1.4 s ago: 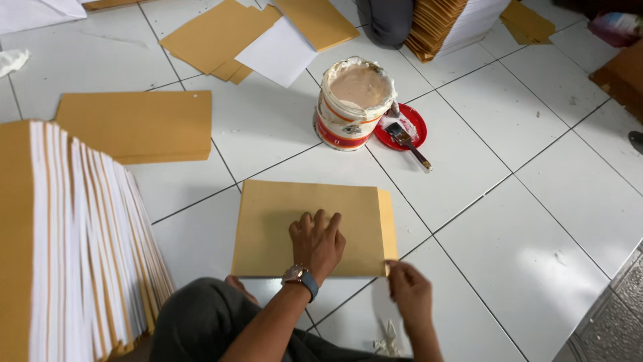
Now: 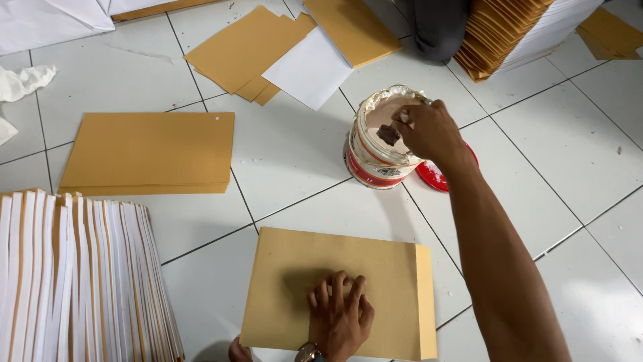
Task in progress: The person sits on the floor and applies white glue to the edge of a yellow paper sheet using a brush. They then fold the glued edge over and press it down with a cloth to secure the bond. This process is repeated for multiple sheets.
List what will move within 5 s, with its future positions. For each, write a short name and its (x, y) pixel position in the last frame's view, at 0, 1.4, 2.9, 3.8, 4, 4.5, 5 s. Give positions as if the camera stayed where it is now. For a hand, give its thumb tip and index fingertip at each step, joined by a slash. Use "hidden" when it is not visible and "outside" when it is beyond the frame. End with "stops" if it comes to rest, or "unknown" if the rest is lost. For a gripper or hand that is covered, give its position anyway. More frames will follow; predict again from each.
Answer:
paintbrush with dark handle: (396, 129) (428, 169) (450, 269) (430, 314) outside (432, 344) (428, 248)
right hand: (398, 120)/(402, 133) (434, 199)/(427, 191) (496, 272)/(483, 275) (450, 345)/(445, 339) outside outside (452, 241)/(450, 243)

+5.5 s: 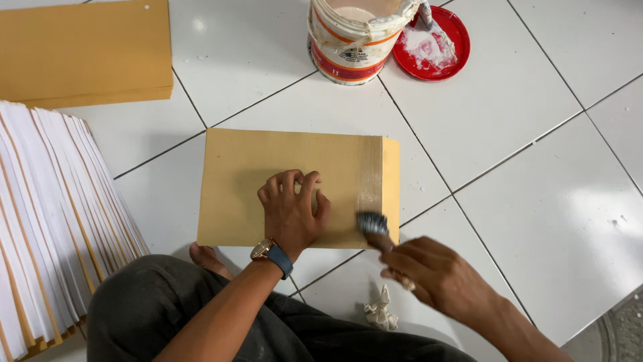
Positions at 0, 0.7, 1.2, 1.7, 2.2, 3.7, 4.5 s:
paintbrush with dark handle: (383, 243) (434, 78) stops
small crumpled white cloth: (381, 312) (381, 312) (381, 312) (381, 312) (381, 312) (381, 312) (378, 219)
left hand: (316, 196)/(317, 182) (318, 193)/(320, 180) (323, 199)/(330, 197) (325, 200)/(332, 196) (329, 204)/(333, 200) (345, 211)/(364, 208) (349, 211)/(364, 205)
right hand: (387, 279)/(383, 258) (433, 95)/(432, 97) (397, 271)/(391, 265) (397, 258)/(385, 254) (398, 254)/(388, 255) (379, 251)/(384, 233) (383, 211)/(387, 206)

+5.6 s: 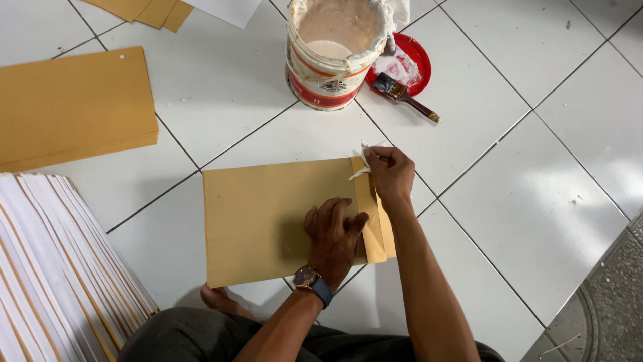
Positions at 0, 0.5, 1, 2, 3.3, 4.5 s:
small crumpled white cloth: (364, 164) (369, 185) (374, 205) (370, 191) (409, 231) (388, 308)
left hand: (353, 224)/(362, 221) (353, 228)/(362, 220) (349, 228)/(362, 222) (350, 222)/(355, 220) (328, 229)/(350, 212) (340, 225)/(351, 224)
right hand: (364, 152)/(368, 150) (367, 173)/(373, 174) (370, 201)/(378, 201) (355, 199)/(377, 200) (415, 241)/(406, 226) (384, 286)/(381, 299)

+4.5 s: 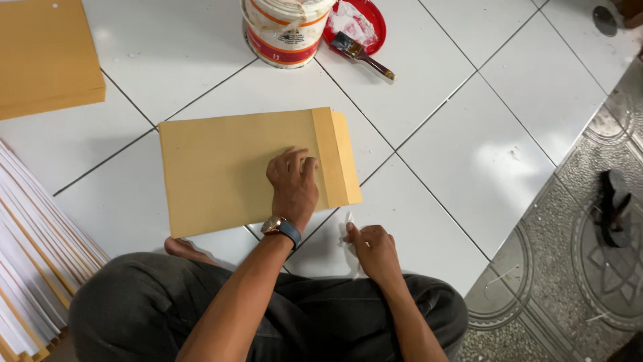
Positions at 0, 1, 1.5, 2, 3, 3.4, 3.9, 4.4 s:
small crumpled white cloth: (351, 241) (365, 232) (371, 224) (307, 147) (297, 155) (321, 166) (301, 157) (337, 161)
yellow-covered paper booklet: (252, 169) (244, 178) (261, 233) (258, 235) (249, 221) (248, 215) (250, 214) (255, 216)
left hand: (302, 171)/(313, 168) (254, 179)/(273, 146) (239, 167)/(237, 155) (267, 178)/(262, 159) (266, 176)/(256, 155) (257, 164)/(250, 148) (261, 162)/(253, 144) (259, 159)/(256, 146)
right hand: (347, 225)/(344, 240) (354, 233)/(362, 213) (366, 228)/(372, 218) (299, 155)/(302, 144) (282, 145)/(288, 141) (304, 156)/(310, 149) (283, 145)/(286, 139) (337, 160)/(334, 151)

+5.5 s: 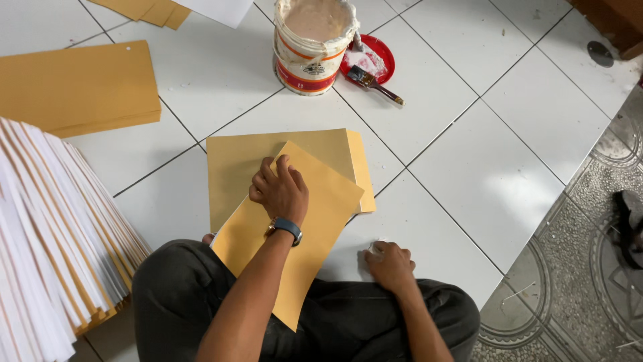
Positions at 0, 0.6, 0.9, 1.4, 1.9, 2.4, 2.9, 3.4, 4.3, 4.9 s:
paintbrush with dark handle: (375, 84) (375, 84) (375, 84) (375, 84) (375, 84) (375, 84) (375, 84) (386, 77) (403, 62) (374, 133)
small crumpled white cloth: (376, 248) (375, 256) (375, 260) (374, 267) stops
yellow-covered paper booklet: (287, 229) (295, 294) hidden outside hidden hidden hidden hidden hidden hidden
left hand: (289, 170)/(285, 161) (255, 179)/(240, 159) unknown
right hand: (362, 251)/(374, 246) (350, 259)/(351, 249) (224, 310)/(249, 209) outside outside (356, 262)/(366, 245) (396, 137)/(387, 139) (411, 77)/(397, 80) (423, 50)/(412, 58) (397, 122)/(387, 128)

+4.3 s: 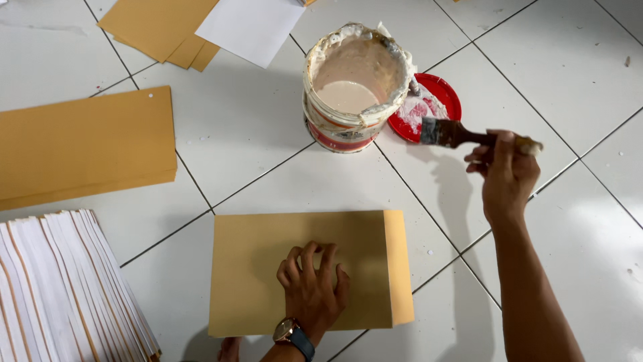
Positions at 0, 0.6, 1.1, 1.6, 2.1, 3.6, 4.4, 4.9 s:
paintbrush with dark handle: (472, 137) (421, 233) (394, 266) (392, 238) (407, 316) (442, 144) stops
left hand: (338, 269)/(333, 248) (338, 268)/(334, 249) (336, 270)/(335, 250) (337, 269)/(334, 250) (337, 269)/(334, 249) (333, 270)/(330, 254) (332, 275)/(329, 262) (346, 275)/(351, 262)
right hand: (507, 132)/(488, 136) (455, 230)/(440, 231) (403, 295)/(394, 283) (402, 258)/(396, 245) (414, 312)/(406, 303) (427, 234)/(423, 234) (417, 331)/(413, 323) (395, 306)/(397, 293)

